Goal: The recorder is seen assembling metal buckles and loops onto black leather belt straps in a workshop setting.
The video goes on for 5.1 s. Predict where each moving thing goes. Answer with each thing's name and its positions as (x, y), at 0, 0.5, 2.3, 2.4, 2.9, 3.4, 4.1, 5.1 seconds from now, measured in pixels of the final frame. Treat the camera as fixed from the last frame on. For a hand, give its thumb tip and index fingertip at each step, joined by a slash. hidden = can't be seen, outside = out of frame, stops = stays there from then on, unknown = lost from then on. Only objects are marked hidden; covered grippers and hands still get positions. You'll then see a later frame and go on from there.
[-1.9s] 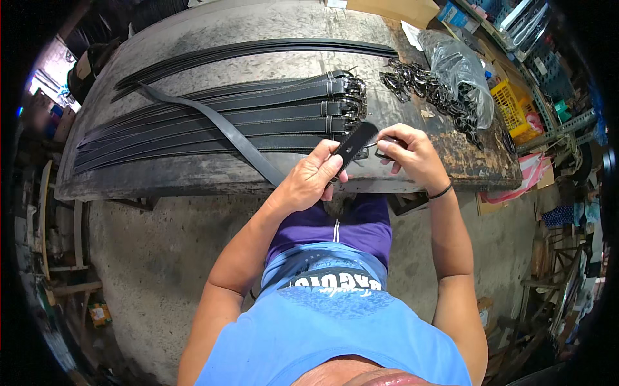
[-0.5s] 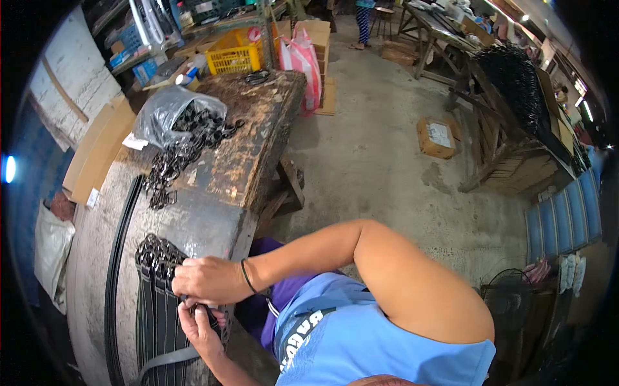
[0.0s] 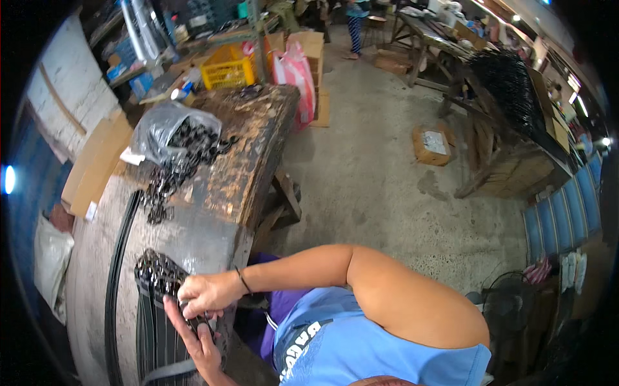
black leather belt strap: (176, 369) (182, 354) (179, 348) (179, 350) (172, 357) (182, 332) (154, 333) (149, 336)
metal belt buckle: (187, 304) (198, 291) (232, 270) (231, 269) (234, 271) (193, 260) (158, 247) hidden
black stitched belt loop: hidden hidden (223, 291) (223, 289) (220, 280) (187, 271) (157, 262) hidden
left hand: (198, 324)/(166, 301) (206, 302)/(204, 293) (232, 304)/(211, 286) (232, 302)/(210, 283) (225, 292)/(210, 276) (182, 368)/(155, 355) outside (128, 370)/(118, 374)
right hand: (186, 318)/(195, 317) (185, 283)/(191, 284) (229, 282)/(226, 275) (227, 281)/(225, 274) (237, 281)/(210, 275) (311, 73)/(308, 71) (159, 258)/(160, 249) (202, 203)/(205, 198)

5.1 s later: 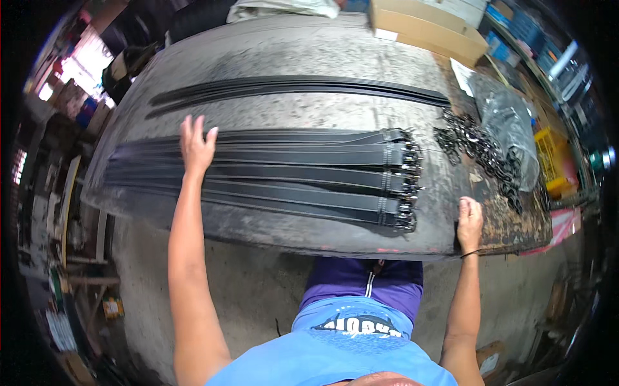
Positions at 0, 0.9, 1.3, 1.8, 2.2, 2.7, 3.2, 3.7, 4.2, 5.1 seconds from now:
black leather belt strap: hidden (327, 86) (323, 58) (340, 131) (356, 234) (326, 230) (323, 227) (318, 223) (324, 232) (335, 235)
black stitched belt loop: hidden hidden hidden hidden (431, 239) (413, 251) (409, 244) (412, 243) (472, 229) (393, 236)
left hand: (214, 129)/(201, 115) (398, 94)/(384, 85) (353, 58)/(351, 41) (282, 221)/(285, 228) (425, 234)/(421, 219) (409, 259)/(407, 253) (406, 258)/(400, 254) (406, 251)/(404, 247) (412, 247)/(410, 247) (392, 242)/(400, 229)
right hand: (462, 201)/(463, 198) (441, 210)/(444, 211) (465, 205)/(461, 205) (506, 206)/(505, 208) (436, 246)/(431, 235) (415, 256)/(418, 243) (416, 243)/(412, 232) (408, 262)/(421, 237) (477, 234)/(474, 219) (405, 249)/(406, 237)

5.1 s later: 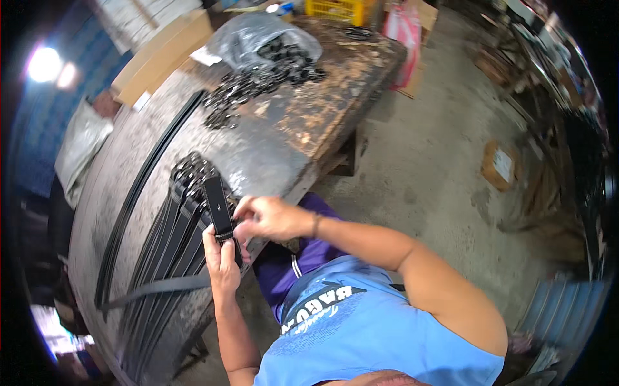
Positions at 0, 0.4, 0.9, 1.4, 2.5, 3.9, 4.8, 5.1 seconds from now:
black leather belt strap: (186, 283) (172, 288) (160, 290) (176, 292) (180, 298) (175, 304) (177, 305) (180, 302)
black stitched belt loop: (224, 234) (210, 259) (216, 273) hidden hidden hidden hidden hidden
metal belt buckle: hidden hidden (230, 115) (216, 196) (230, 211) (247, 196) (241, 217) (247, 218)
left hand: (229, 238)/(225, 223) (200, 256)/(206, 252) (203, 267)/(206, 258) (211, 217)/(215, 208) (234, 234)/(238, 234) (253, 239)/(253, 210) (249, 235)/(231, 200) (249, 236)/(251, 226)
right hand: (239, 232)/(240, 219) (299, 87)/(298, 85) (235, 127)/(236, 121) (226, 195)/(223, 195) (235, 201)/(235, 202) (249, 196)/(244, 194) (234, 207)/(243, 213) (238, 207)/(242, 218)

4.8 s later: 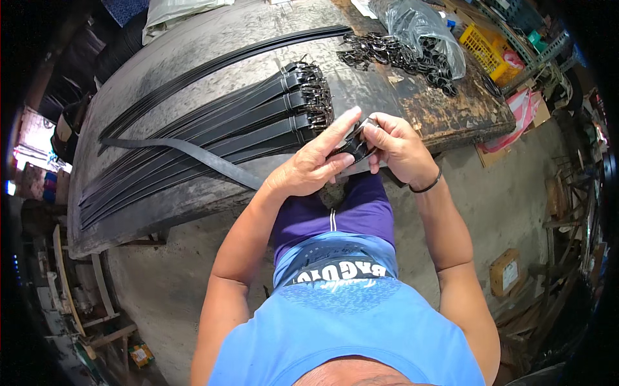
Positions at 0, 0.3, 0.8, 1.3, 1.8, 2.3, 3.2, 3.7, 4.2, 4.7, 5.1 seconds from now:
black leather belt strap: (224, 168) (227, 168) (228, 163) (225, 150) (230, 153) (230, 150) (211, 150) (253, 151) (199, 133) (206, 129) (205, 137)
black stitched belt loop: hidden hidden hidden (346, 162) (351, 164) (359, 154) hidden hidden (301, 77) hidden hidden
metal belt buckle: (362, 138) (362, 144) (386, 171) (387, 162) (387, 163) (390, 153) (406, 156) (362, 104) (324, 67) (319, 75) hidden
left hand: (351, 157)/(359, 120) (351, 158)/(354, 152) (360, 173)/(361, 150) (349, 178)/(351, 157) (354, 172)/(358, 158) (337, 166)/(350, 142) (346, 177)/(348, 149) (167, 193)/(159, 161) (88, 186)/(72, 197) (138, 172)/(126, 177) (131, 179)/(115, 185)
right hand: (367, 126)/(363, 138) (367, 128)/(358, 140) (371, 154)/(373, 152) (375, 164)/(379, 160) (373, 164)/(377, 159) (375, 153)/(379, 150) (406, 165)/(393, 144) (543, 140)/(541, 133) (316, 66)/(321, 64) (316, 76)/(318, 75) (323, 70)/(327, 61)

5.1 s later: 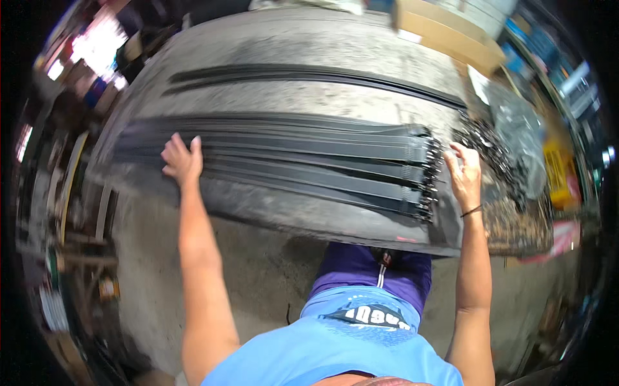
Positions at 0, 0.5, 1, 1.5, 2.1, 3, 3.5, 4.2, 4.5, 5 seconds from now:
black leather belt strap: hidden (339, 73) (375, 78) (382, 68) (311, 168) (335, 204) (334, 203) (344, 214) (346, 216) (348, 211)
black stitched belt loop: hidden hidden hidden hidden (474, 201) (429, 231) (428, 229) (463, 220) (425, 238) (404, 242)
left hand: (198, 140)/(177, 135) (375, 75)/(367, 70) (425, 91)/(416, 87) (418, 71)/(416, 59) (351, 197)/(354, 202) (424, 241)/(421, 237) (422, 231)/(416, 238) (424, 242)/(421, 247) (417, 237)/(423, 212) (408, 250)/(413, 228)
right hand: (447, 153)/(452, 144) (470, 221)/(476, 217) (470, 217)/(474, 216) (493, 208)/(492, 206) (474, 211)/(477, 206) (431, 232)/(426, 218) (424, 249)/(436, 222) (465, 221)/(462, 216) (425, 239)/(417, 238) (468, 151)/(470, 152)

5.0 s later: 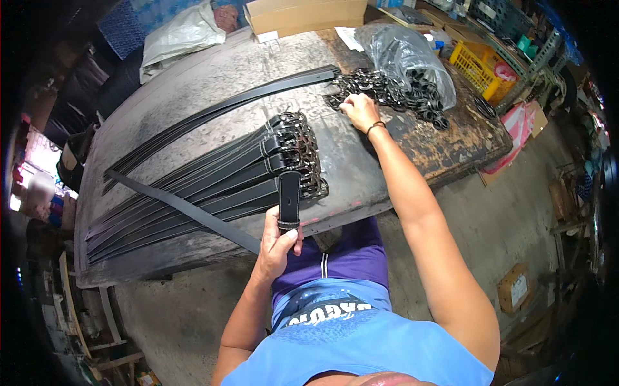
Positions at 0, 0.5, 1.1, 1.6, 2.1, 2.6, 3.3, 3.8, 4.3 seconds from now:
black leather belt strap: (218, 226) (209, 229) (206, 235) stops
metal belt buckle: (343, 104) (341, 129) (313, 186) (322, 184) (333, 162) (326, 178) (317, 198) (328, 204) (352, 210)
left hand: (294, 230)/(292, 208) (281, 209)/(287, 201) (305, 206)/(308, 200) (310, 210)/(311, 210) (304, 207)/(312, 203) (311, 208)/(317, 194) (312, 203)/(318, 195) (318, 214)/(321, 178) (321, 212)/(316, 205)
right hand: (341, 104)/(346, 103) (353, 124)/(350, 130) (308, 189)/(313, 188) (312, 191)/(325, 185) (325, 170)/(335, 163) (336, 165)/(326, 175) (317, 206)/(315, 192) (330, 189)/(326, 200) (348, 201)/(346, 201)

